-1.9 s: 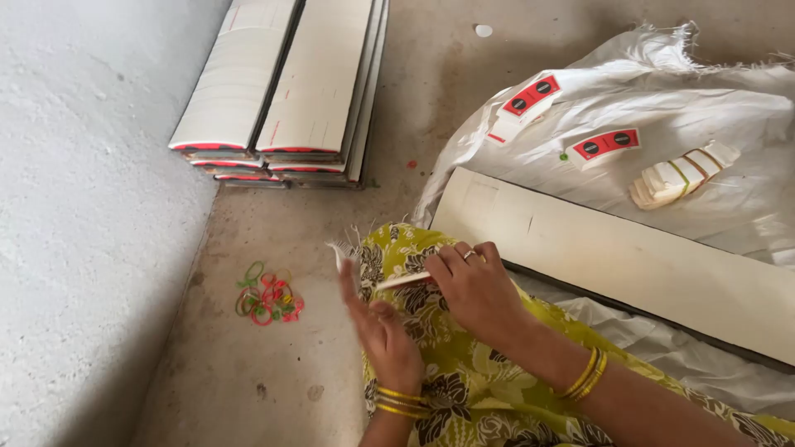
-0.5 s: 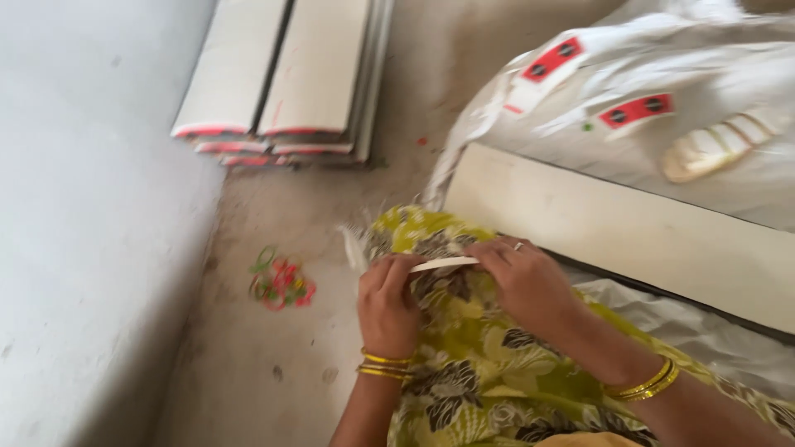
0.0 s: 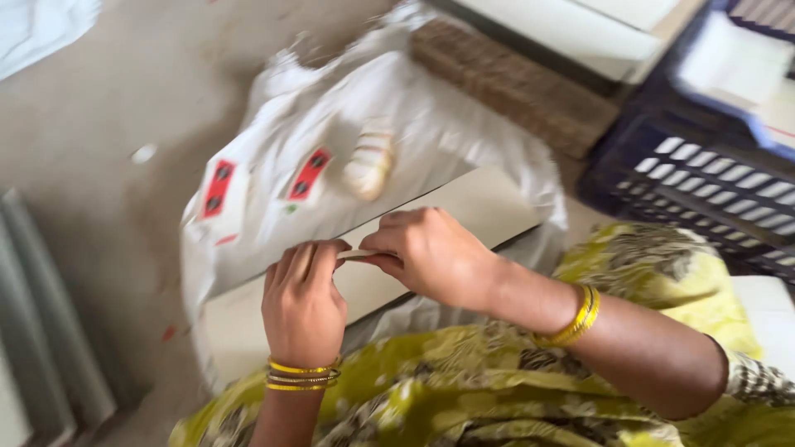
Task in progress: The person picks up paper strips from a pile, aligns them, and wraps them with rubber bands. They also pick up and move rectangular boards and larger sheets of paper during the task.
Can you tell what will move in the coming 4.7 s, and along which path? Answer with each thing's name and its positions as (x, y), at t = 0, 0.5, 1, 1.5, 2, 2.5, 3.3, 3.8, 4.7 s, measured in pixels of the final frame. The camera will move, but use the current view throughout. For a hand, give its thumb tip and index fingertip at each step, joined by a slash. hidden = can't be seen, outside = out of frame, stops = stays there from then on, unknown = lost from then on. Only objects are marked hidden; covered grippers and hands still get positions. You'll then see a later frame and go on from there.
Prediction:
thin bunch of red printed paper strips: (359, 255) (528, 193) (519, 199) (517, 205) (515, 206) (514, 203) (663, 285) (683, 326) (654, 263)
left hand: (327, 271)/(337, 240) (504, 186)/(465, 137) (507, 188)/(457, 139) (513, 190)/(456, 142) (509, 195)/(452, 146) (509, 193)/(451, 145) (509, 195)/(490, 170) (661, 315)/(685, 277) (616, 255)/(648, 249)
right hand: (372, 263)/(373, 249) (530, 175)/(533, 171) (519, 185)/(522, 178) (510, 191)/(516, 184) (526, 203)/(535, 200) (532, 218)/(531, 211) (700, 314)/(715, 307) (684, 345)/(704, 295) (689, 284)/(701, 267)

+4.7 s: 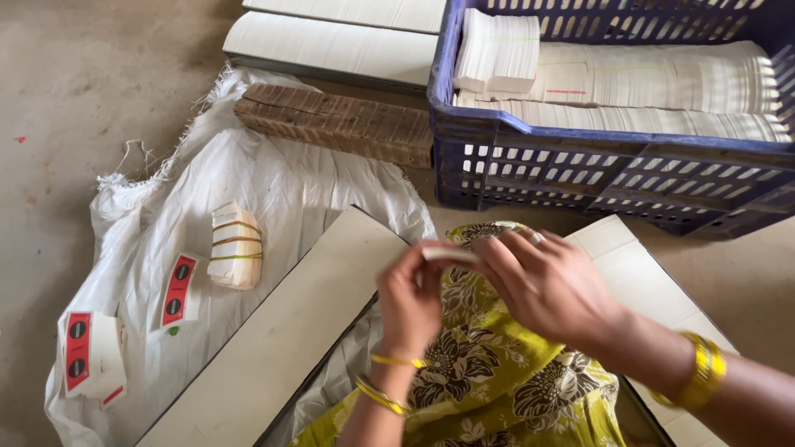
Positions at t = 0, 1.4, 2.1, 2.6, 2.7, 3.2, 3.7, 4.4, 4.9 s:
thin bunch of red printed paper strips: (457, 256) (384, 215) (384, 222) (387, 222) (386, 221) (387, 227) (388, 225) (387, 227) (391, 234)
left hand: (435, 257)/(454, 244) (373, 207)/(317, 186) (373, 213)/(315, 189) stops
right hand: (479, 268)/(485, 248) (369, 206)/(380, 199) (371, 213)/(376, 201) (392, 223)/(398, 217) (402, 230)/(405, 220) (405, 239)/(407, 230) (402, 238)/(407, 233) (362, 210)/(374, 210) (364, 220)/(380, 209)

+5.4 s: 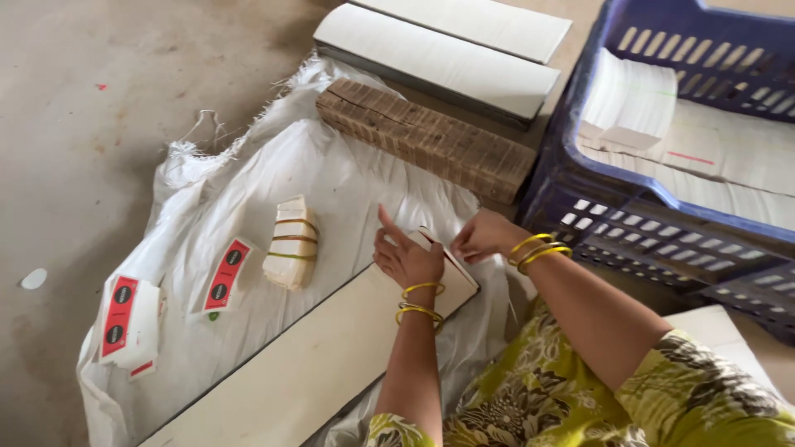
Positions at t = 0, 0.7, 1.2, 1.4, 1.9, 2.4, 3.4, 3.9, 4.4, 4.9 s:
long cream stack of paper blanks in a tray: (298, 360) (304, 369) (333, 365) (329, 371) (289, 334) (346, 366) (341, 357) (353, 348) (343, 353) (343, 353)
thin bunch of red printed paper strips: (226, 274) (226, 274) (226, 274) (226, 274) (226, 274) (226, 274) (226, 274) (226, 274) (239, 274) (218, 297)
left hand: (437, 248)/(378, 210) (426, 253)/(379, 212) outside outside outside (189, 441)/outside outside (184, 410)/(158, 402) (247, 289)/(228, 288) (213, 314)/(197, 302)
right hand: (451, 250)/(455, 251) (450, 260)/(464, 253) (470, 233)/(470, 236) (468, 252)/(471, 250) (465, 223)/(459, 217) (481, 236)/(483, 237) (482, 252)/(486, 251) (474, 242)/(483, 239) (463, 217)/(474, 212) (457, 227)/(446, 218)

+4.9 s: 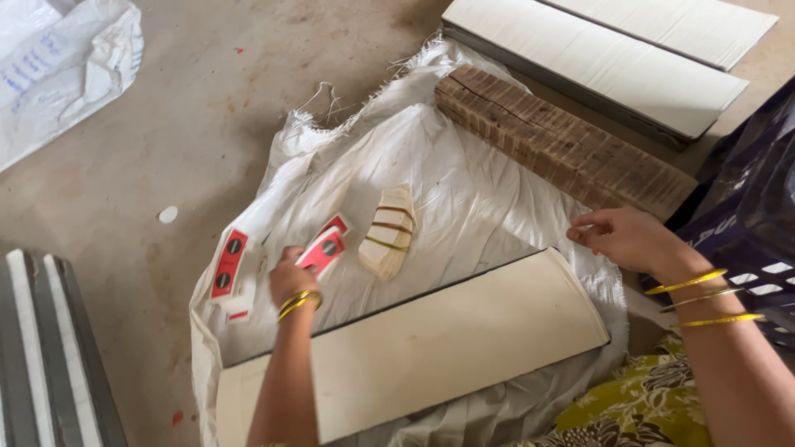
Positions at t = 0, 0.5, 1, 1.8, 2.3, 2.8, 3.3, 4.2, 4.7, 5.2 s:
thin bunch of red printed paper strips: (319, 255) outside outside outside (674, 288) (684, 282) (661, 285) (649, 298) (635, 296) (636, 300)
left hand: (310, 268)/(298, 253) outside outside outside (589, 278)/(565, 225) (619, 267)/(566, 204) (612, 275)/(558, 205) (613, 274)/(550, 209) stops
right hand: (586, 245)/(574, 230) outside outside outside (665, 254)/(666, 253) (644, 267)/(645, 266) (623, 270)/(633, 263) (653, 303)/(646, 294) (652, 320)/(645, 308) (649, 327)/(643, 313)

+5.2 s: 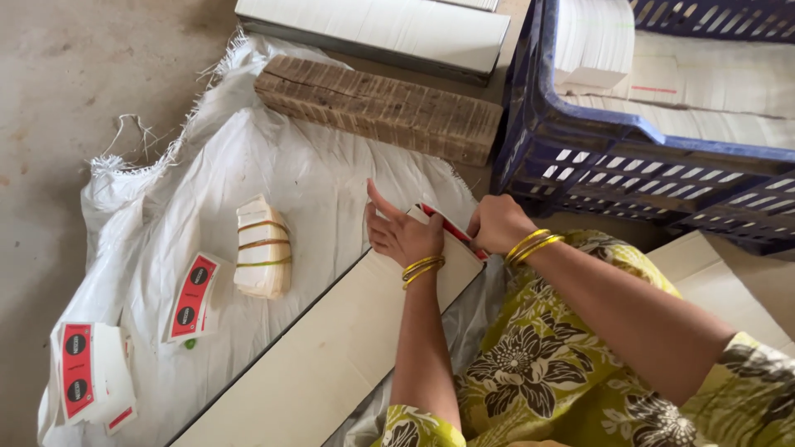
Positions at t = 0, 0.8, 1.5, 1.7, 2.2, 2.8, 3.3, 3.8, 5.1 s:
rubber-banded bundle of white paper: (263, 247) (263, 247) (263, 247) (263, 247) (263, 247) (263, 247) (183, 321) outside outside
left hand: (436, 217)/(366, 184) (433, 218)/(363, 183) (432, 218)/(361, 185) (433, 215)/(362, 184) (423, 220)/(354, 182) (246, 312)/(211, 298) (197, 313)/(121, 296) outside outside
right hand: (478, 246)/(472, 236) (447, 220)/(445, 209) (440, 218)/(439, 214) (440, 216)/(438, 213) (446, 223)/(446, 220) (400, 229)/(404, 214) (403, 224)/(406, 206) (461, 218)/(462, 210) (463, 197)/(457, 198)

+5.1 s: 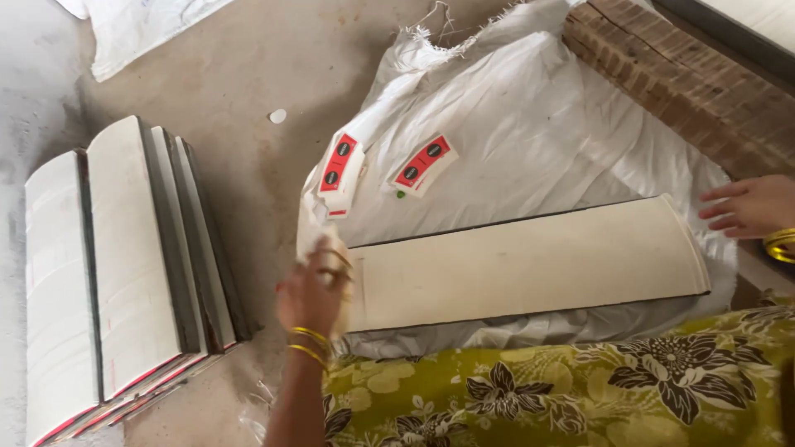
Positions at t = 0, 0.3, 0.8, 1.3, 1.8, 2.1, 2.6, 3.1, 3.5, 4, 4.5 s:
rubber-banded bundle of white paper: (330, 276) (349, 278) (323, 248) (389, 262) (388, 234) (405, 252) (432, 273) (445, 268) (444, 262) (450, 216) (517, 251)
left hand: (343, 266)/(318, 232) (359, 270)/(336, 240) (348, 257)/(310, 234) (395, 250)/(374, 217) (411, 249)/(379, 216) (429, 260)/(395, 220) (439, 270)/(416, 230) (451, 253)/(425, 213) (452, 256)/(432, 214) (458, 229)/(434, 190) (516, 248)/(501, 208)
right hand: (713, 214)/(702, 213) (719, 196)/(706, 187) (712, 189)/(706, 180) (707, 185)/(697, 179) (710, 164)/(718, 168) (614, 266)/(590, 252) outside outside (671, 280)/(626, 236) (710, 197)/(699, 199) (710, 183)/(696, 187)

